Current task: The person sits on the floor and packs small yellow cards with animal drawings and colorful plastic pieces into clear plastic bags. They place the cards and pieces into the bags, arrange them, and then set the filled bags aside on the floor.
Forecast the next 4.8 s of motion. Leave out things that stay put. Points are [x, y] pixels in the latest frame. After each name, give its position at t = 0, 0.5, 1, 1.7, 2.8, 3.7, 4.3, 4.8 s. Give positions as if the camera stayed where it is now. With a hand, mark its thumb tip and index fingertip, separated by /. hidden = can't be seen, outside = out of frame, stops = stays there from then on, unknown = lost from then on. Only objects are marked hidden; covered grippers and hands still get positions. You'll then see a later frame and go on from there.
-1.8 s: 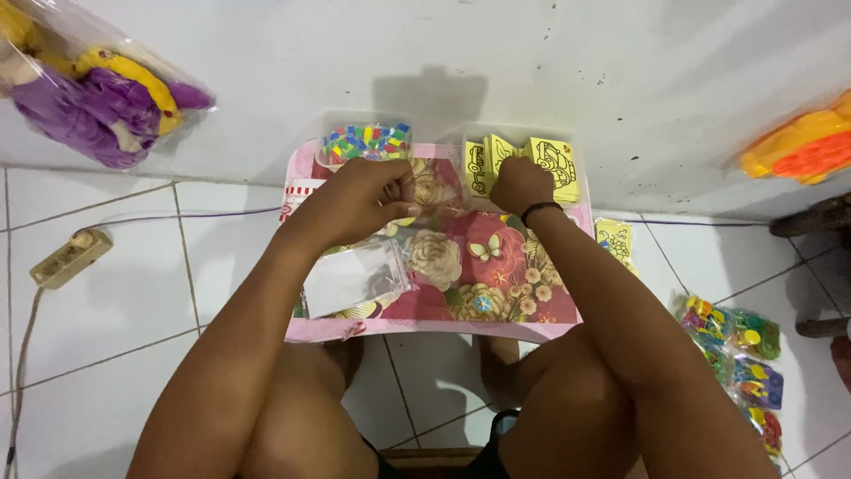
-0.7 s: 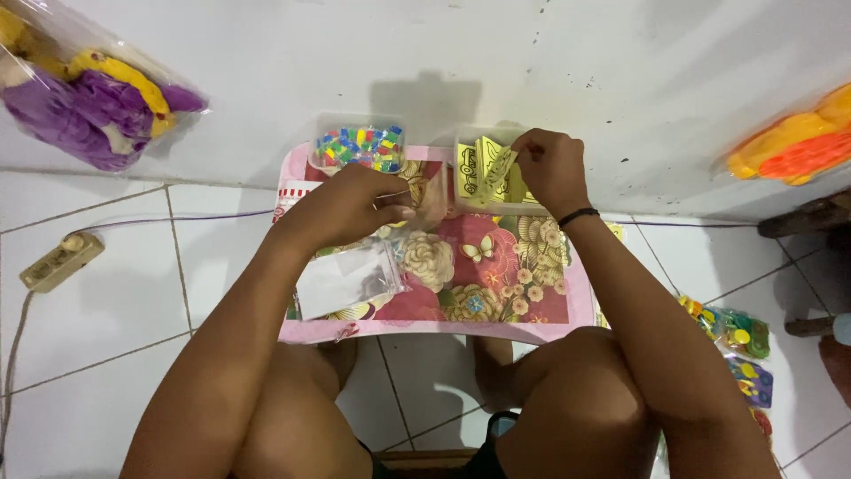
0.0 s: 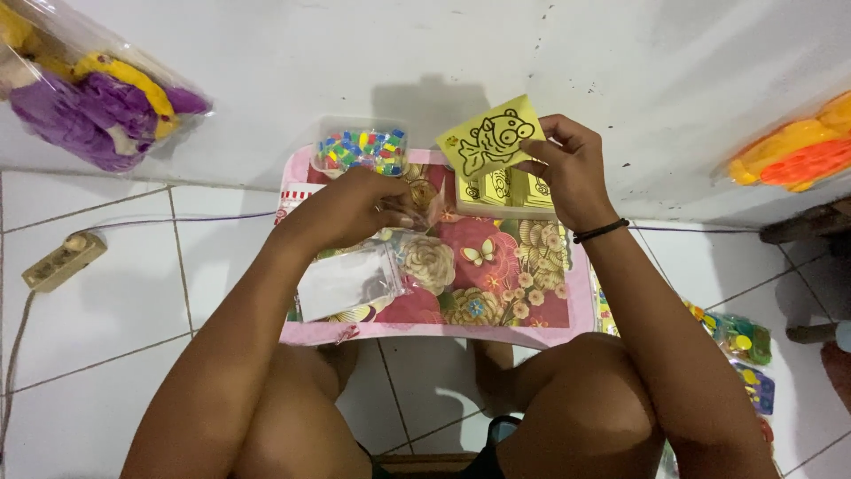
yellow card with fish drawing: [492, 137] [499, 130] [499, 130] [489, 134] [465, 176] [449, 204] [442, 220] [442, 228]
clear plastic bag: [420, 205] [420, 196] [419, 206] [417, 191] [446, 199] [452, 195] [449, 213] [448, 221]
left hand: [403, 222]/[405, 219] [406, 203]/[410, 205] [406, 196]/[412, 195] [412, 182]/[417, 184] [434, 201]/[440, 190] [442, 203]/[452, 188] [443, 210]/[455, 190] [441, 211]/[448, 200]
right hand: [525, 147]/[522, 131] [536, 143]/[535, 128] [537, 144]/[537, 126] [528, 148]/[531, 128] [501, 167]/[507, 139] [491, 175]/[488, 166] [473, 201]/[475, 186] [474, 210]/[474, 205]

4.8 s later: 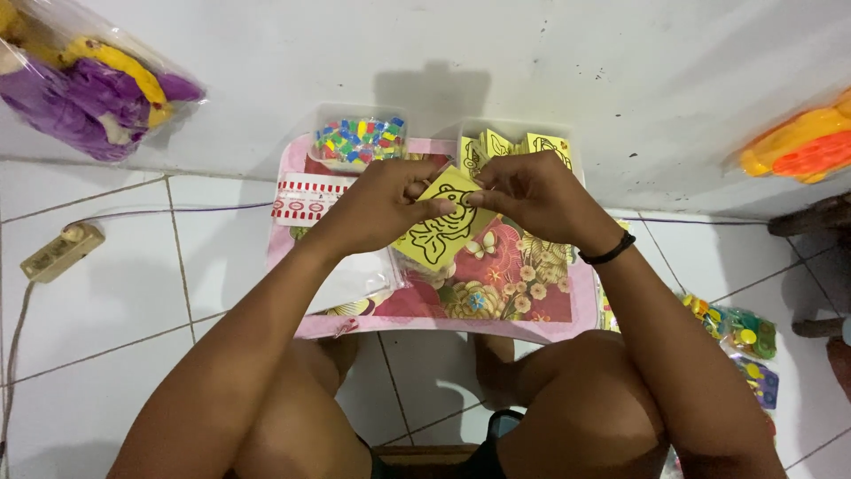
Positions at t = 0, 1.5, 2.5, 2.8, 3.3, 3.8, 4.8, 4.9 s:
yellow card with fish drawing: [443, 220] [431, 236] [429, 235] [435, 217] [380, 204] [324, 164] [297, 238] [298, 236]
clear plastic bag: [449, 213] [449, 215] [449, 215] [455, 206] [402, 195] [338, 138] [315, 220] [315, 218]
left hand: [441, 202]/[449, 192] [442, 204]/[437, 210] [444, 203]/[445, 195] [427, 206]/[435, 179] [372, 197]/[388, 165] [315, 161]/[314, 145] [287, 227]/[305, 193] [288, 226]/[305, 192]
right hand: [476, 202]/[476, 197] [468, 207]/[468, 212] [469, 209]/[468, 206] [475, 194]/[475, 195] [473, 169]/[473, 172] [444, 197]/[446, 186] [387, 144]/[389, 145] [383, 145]/[389, 147]

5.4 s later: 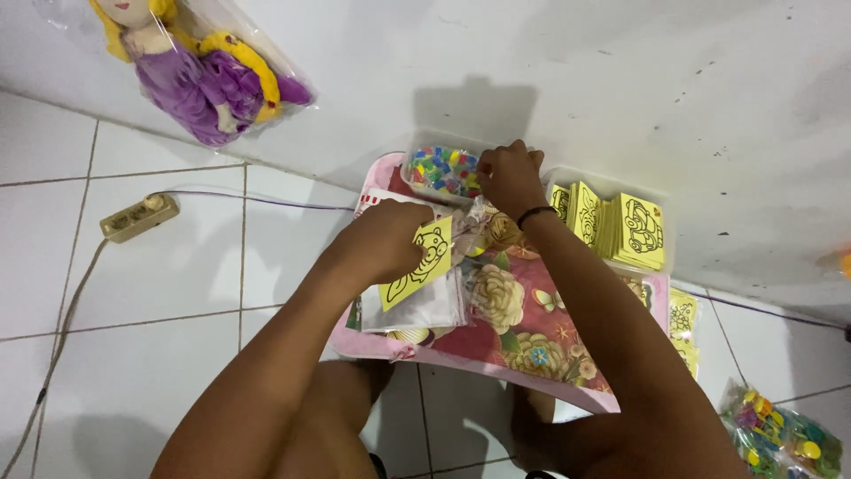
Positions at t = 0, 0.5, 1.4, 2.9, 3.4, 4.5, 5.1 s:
yellow card with fish drawing: [418, 262] [422, 263] [427, 261] [492, 307] [492, 311] [498, 310] [498, 319]
clear plastic bag: [439, 250] [442, 251] [448, 249] [516, 300] [518, 307] [525, 303] [526, 315]
strip of colorful plastic pieces: hidden hidden hidden [567, 288] [569, 298] [535, 285] [517, 300]
left hand: [417, 248]/[430, 220] [421, 250]/[432, 228] [425, 252]/[439, 228] [494, 298]/[517, 268] [500, 304]/[513, 279] [509, 297]/[524, 271] [509, 305]/[525, 284]
right hand: [482, 176]/[484, 178] [489, 176]/[475, 168] [492, 199]/[471, 170] [585, 288]/[583, 254] [584, 304]/[593, 265] [560, 291]/[571, 247] [538, 307]/[541, 292]

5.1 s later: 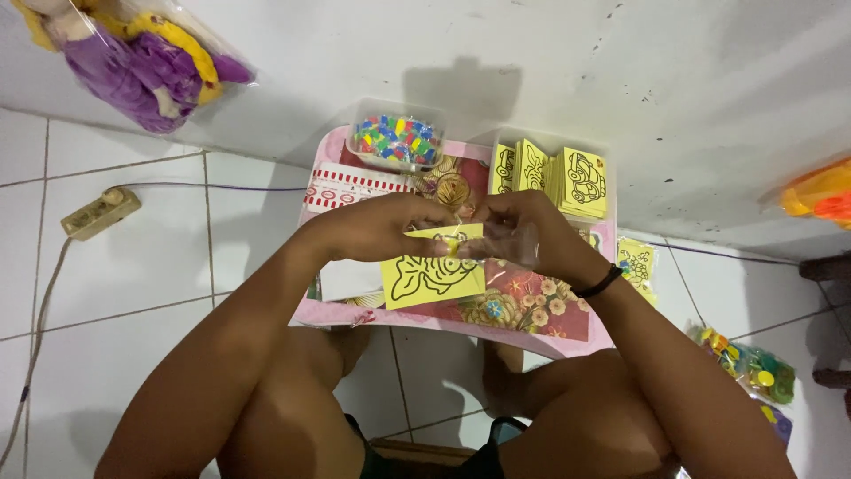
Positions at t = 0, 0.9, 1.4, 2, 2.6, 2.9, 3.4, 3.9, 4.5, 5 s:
yellow card with fish drawing: [433, 265] [437, 265] [439, 263] [444, 259] [449, 261] [453, 260] [448, 260] [453, 255] [456, 250] [424, 241]
clear plastic bag: [460, 258] [465, 258] [465, 258] [468, 251] [472, 252] [476, 250] [472, 252] [477, 248] [479, 244] [447, 235]
strip of colorful plastic pieces: [451, 245] [451, 248] [449, 247] [429, 252] [429, 252] [440, 245] [436, 247] [440, 239] [443, 236] [415, 228]
left hand: [438, 248]/[459, 229] [444, 248]/[457, 231] [450, 249]/[460, 217] [461, 241]/[471, 199] [460, 210]/[474, 197] [432, 252]/[476, 185] [423, 252]/[473, 184] [432, 245]/[467, 185] [445, 250]/[469, 196] [407, 241]/[434, 204]
right hand: [473, 250]/[475, 236] [473, 251]/[473, 241] [475, 252]/[467, 244] [466, 245]/[464, 237] [460, 248]/[467, 240] [463, 248]/[472, 241] [462, 254]/[461, 237] [466, 251]/[463, 237] [465, 243]/[466, 235] [494, 220]/[497, 212]

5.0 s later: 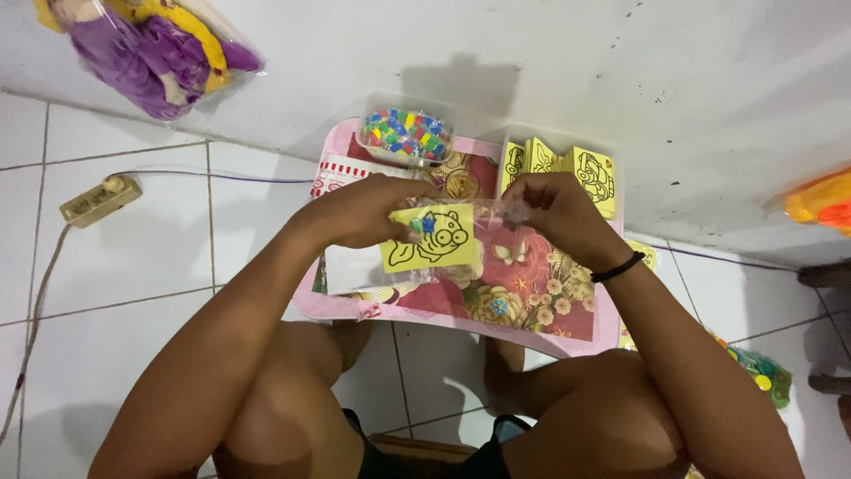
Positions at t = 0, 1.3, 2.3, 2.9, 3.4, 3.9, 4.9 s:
yellow card with fish drawing: [428, 238] [409, 183] [410, 188] [406, 191] [407, 192] [408, 192] [411, 203]
clear plastic bag: [452, 233] [428, 171] [431, 176] [426, 179] [428, 180] [430, 180] [434, 190]
strip of colorful plastic pieces: [420, 225] [393, 177] [392, 180] [389, 183] [392, 184] [392, 185] [398, 193]
left hand: [412, 237]/[439, 201] [389, 194]/[406, 152] [382, 197]/[399, 164] [381, 199]/[402, 165] [385, 199]/[405, 166] [385, 200]/[403, 168] [389, 207]/[409, 176]
right hand: [499, 219]/[503, 211] [522, 179]/[527, 190] [475, 227]/[478, 205] [476, 209]/[485, 219] [484, 198]/[479, 204] [486, 185]/[493, 190] [539, 157]/[539, 160]

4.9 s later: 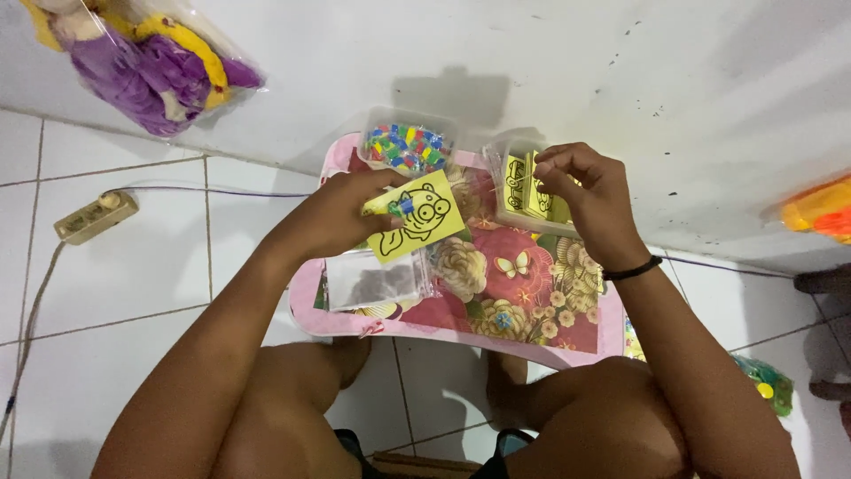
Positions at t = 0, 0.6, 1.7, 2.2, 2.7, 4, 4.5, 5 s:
yellow card with fish drawing: [412, 217] [438, 235] [458, 241] [462, 240] [464, 239] [461, 221] stops
clear plastic bag: [435, 204] [460, 222] [483, 228] [488, 226] [488, 224] [484, 207] stops
strip of colorful plastic pieces: [399, 208] [422, 222] [445, 224] [436, 225] [431, 228] [436, 212] stops
left hand: [390, 221]/[409, 190] [416, 233]/[438, 204] [444, 233]/[461, 176] [452, 255]/[464, 238] [456, 257]/[462, 233] [451, 237]/[463, 188] [454, 207]/[469, 187] [451, 248]/[470, 187]
right hand: [538, 170]/[538, 173] [521, 206]/[516, 200] [517, 220]/[513, 208] [531, 214]/[522, 208] [524, 229]/[517, 217] [600, 160]/[500, 197] [581, 170]/[499, 208] [580, 166]/[508, 201]

